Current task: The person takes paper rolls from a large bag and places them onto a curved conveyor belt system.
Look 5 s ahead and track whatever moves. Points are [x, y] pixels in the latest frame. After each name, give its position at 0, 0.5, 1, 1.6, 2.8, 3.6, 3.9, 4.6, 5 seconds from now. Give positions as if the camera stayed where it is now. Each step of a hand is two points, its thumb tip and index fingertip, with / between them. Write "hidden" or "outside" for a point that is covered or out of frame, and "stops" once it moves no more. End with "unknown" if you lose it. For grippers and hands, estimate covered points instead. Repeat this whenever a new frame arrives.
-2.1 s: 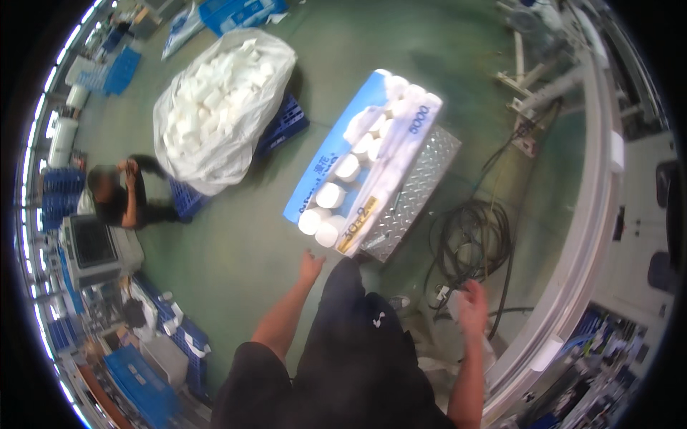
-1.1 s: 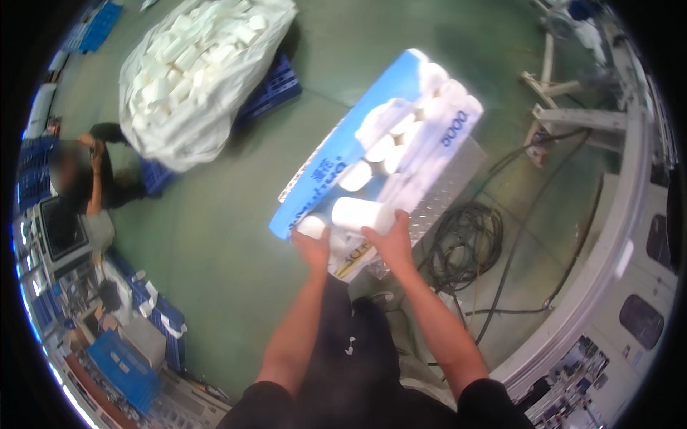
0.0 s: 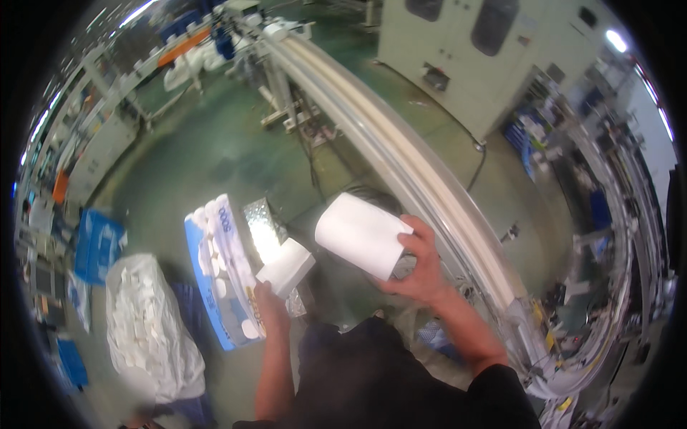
white paper roll: [363, 236] [422, 264] [471, 260] [487, 231] [404, 56] [404, 56] [404, 56] hidden hidden
white paper roll: [286, 267] [306, 237] [309, 240] [294, 215] [406, 308] [532, 263] [542, 270] [489, 262] [410, 148]
left hand: [268, 285]/[267, 277] [287, 264]/[268, 235] [313, 289]/[260, 272] [259, 236]/[284, 221] [380, 325]/[399, 280] [346, 316]/[341, 282] [337, 309]/[334, 283] [338, 309]/[335, 286] [324, 314]/[318, 303]
right hand: [383, 274]/[400, 238] [423, 286]/[443, 280] [457, 278]/[495, 275] [503, 236]/[485, 247] [434, 296]/[409, 299] [540, 282]/[533, 274] [546, 290]/[540, 279] [501, 266]/[505, 266] [433, 260]/[441, 246]

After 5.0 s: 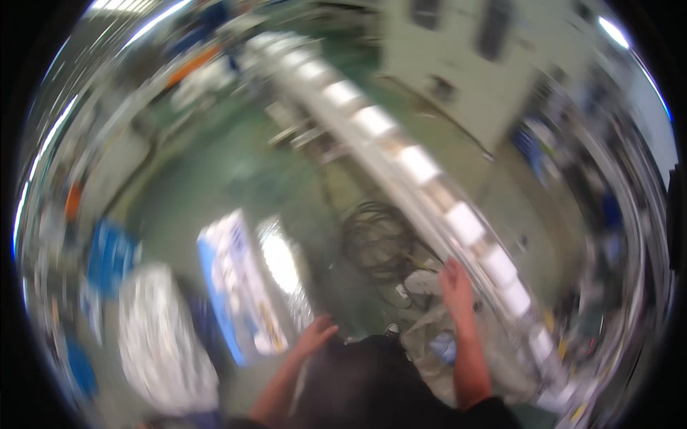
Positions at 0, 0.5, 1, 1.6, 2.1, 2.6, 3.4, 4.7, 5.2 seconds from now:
white paper roll: hidden [241, 301] [241, 300] [231, 292] [308, 260] [465, 250] [475, 261] [472, 300] [510, 282]
white paper roll: hidden [269, 342] [272, 338] [254, 337] [282, 307] [336, 298] [350, 264] [356, 272] [357, 283]
left hand: [335, 328]/[330, 316] [290, 357]/[280, 357] [275, 333]/[269, 346] [260, 342]/[251, 349] [283, 316]/[271, 316] [331, 302]/[319, 294] [302, 271]/[336, 256] [341, 298]/[329, 261] [343, 309]/[331, 273]
right hand: [442, 275]/[451, 260] [337, 338]/[333, 325] [246, 310]/[236, 289] [253, 305]/[240, 276] [327, 293]/[353, 250] [485, 272]/[458, 253] [494, 279]/[455, 263] [477, 314]/[457, 297] [518, 278]/[497, 284]

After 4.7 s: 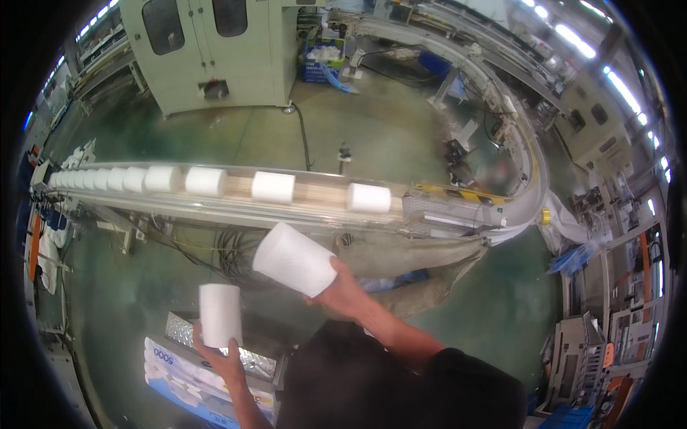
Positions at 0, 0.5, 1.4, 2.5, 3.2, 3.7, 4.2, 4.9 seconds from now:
white paper roll: [295, 260] [344, 200] [67, 288] [67, 288] [67, 288] [67, 288] [67, 288] hidden
white paper roll: [220, 314] [229, 321] [278, 301] [259, 313] [257, 320] [258, 316] [265, 323] [255, 319]
left hand: [231, 342]/[198, 325] [241, 348]/[207, 332] [292, 341]/[261, 318] [246, 356]/[202, 298] [217, 364]/[180, 291] [213, 358]/[182, 287] [219, 358]/[196, 293] [244, 350]/[182, 316]
right hand: [335, 255]/[308, 257] [362, 186]/[352, 205] [309, 275]/[293, 259] [298, 335]/[289, 263] [290, 370]/[290, 288] [289, 367]/[289, 291] [288, 353]/[267, 288] [246, 337]/[233, 284]

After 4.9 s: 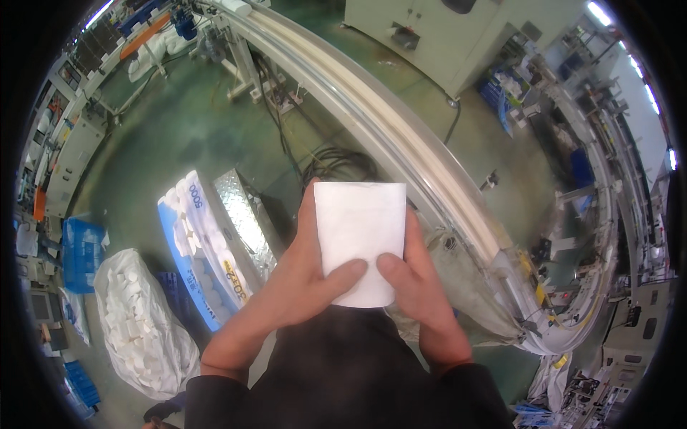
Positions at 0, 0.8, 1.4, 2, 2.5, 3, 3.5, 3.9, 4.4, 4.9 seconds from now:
white paper roll: [360, 242] [348, 215] [433, 197] [473, 192] [322, 29] [322, 29] [322, 29] [322, 29] hidden hidden
white paper roll: hidden hidden hidden hidden hidden hidden [561, 333] [561, 333] [480, 207] [442, 140]
left hand: [359, 265]/[314, 184] [341, 225]/[318, 176] [341, 204]/[330, 190] [294, 260]/[287, 252] [297, 256]/[299, 252] [312, 257]/[306, 250] [300, 258]/[303, 255] [412, 236]/[413, 223] [450, 208]/[477, 195] [401, 161]/[405, 126]
right hand: [377, 256]/[390, 200] [366, 250]/[406, 193] [407, 225]/[437, 203] [456, 195]/[457, 207] [400, 242]/[406, 234] [357, 271]/[361, 261] [341, 269]/[347, 259] [409, 286]/[412, 282] [407, 288]/[407, 284] [413, 263]/[415, 258]

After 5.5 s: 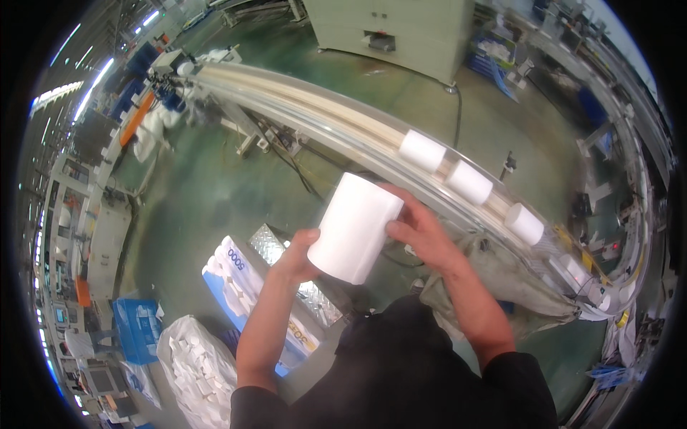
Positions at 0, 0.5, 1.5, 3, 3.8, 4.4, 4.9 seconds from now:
white paper roll: [354, 228] [355, 236] [355, 251] [393, 277] [503, 225] [485, 193] [419, 124]
white paper roll: hidden hidden hidden hidden [523, 204] [426, 146] [408, 140]
left hand: [313, 230]/[348, 227] [310, 234]/[349, 231] [349, 270]/[327, 216] [354, 275]/[374, 270] [375, 283]/[370, 266] [409, 164]/[430, 139] [380, 174]/[400, 124]
right hand: [386, 226]/[380, 188] [388, 236]/[384, 189] [369, 269]/[391, 189] [417, 258]/[380, 252] [501, 231]/[521, 205] [477, 209]/[482, 177] [425, 186]/[442, 156]

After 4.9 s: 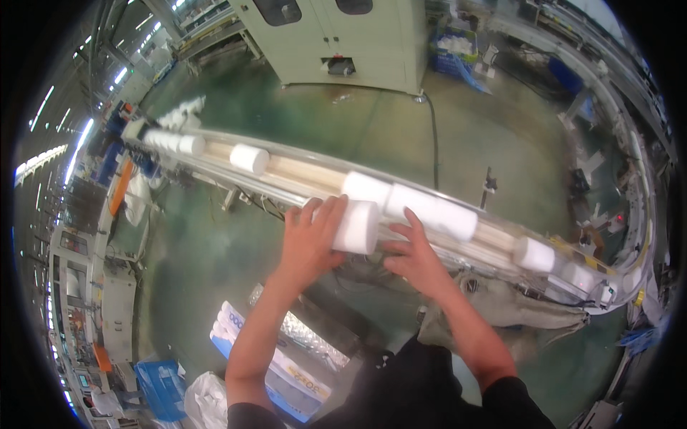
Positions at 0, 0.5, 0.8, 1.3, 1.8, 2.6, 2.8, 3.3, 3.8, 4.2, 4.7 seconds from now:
white paper roll: [350, 225] [306, 318] [302, 340] [322, 365] [338, 357] [480, 225] [446, 219] hidden hidden hidden hidden
white paper roll: hidden hidden hidden hidden hidden hidden hidden [245, 368] [257, 361] [251, 374] [226, 366]
left hand: [337, 253]/[343, 199] [314, 355]/[249, 272] [310, 367]/[244, 289] [281, 389]/[282, 299] [310, 394]/[288, 312] [350, 362]/[343, 356] [343, 391]/[336, 391] [310, 375]/[310, 377] [309, 374]/[301, 367] [285, 370]/[276, 372] [270, 356]/[266, 367]
right hand: [383, 264]/[402, 216] [350, 338]/[350, 259] [347, 368]/[345, 275] [377, 361]/[357, 390] [386, 388]/[389, 300] [497, 230]/[495, 224] [464, 226]/[468, 210] [289, 374]/[282, 365] [272, 353]/[253, 353] [272, 366]/[253, 360] [262, 365]/[233, 348]

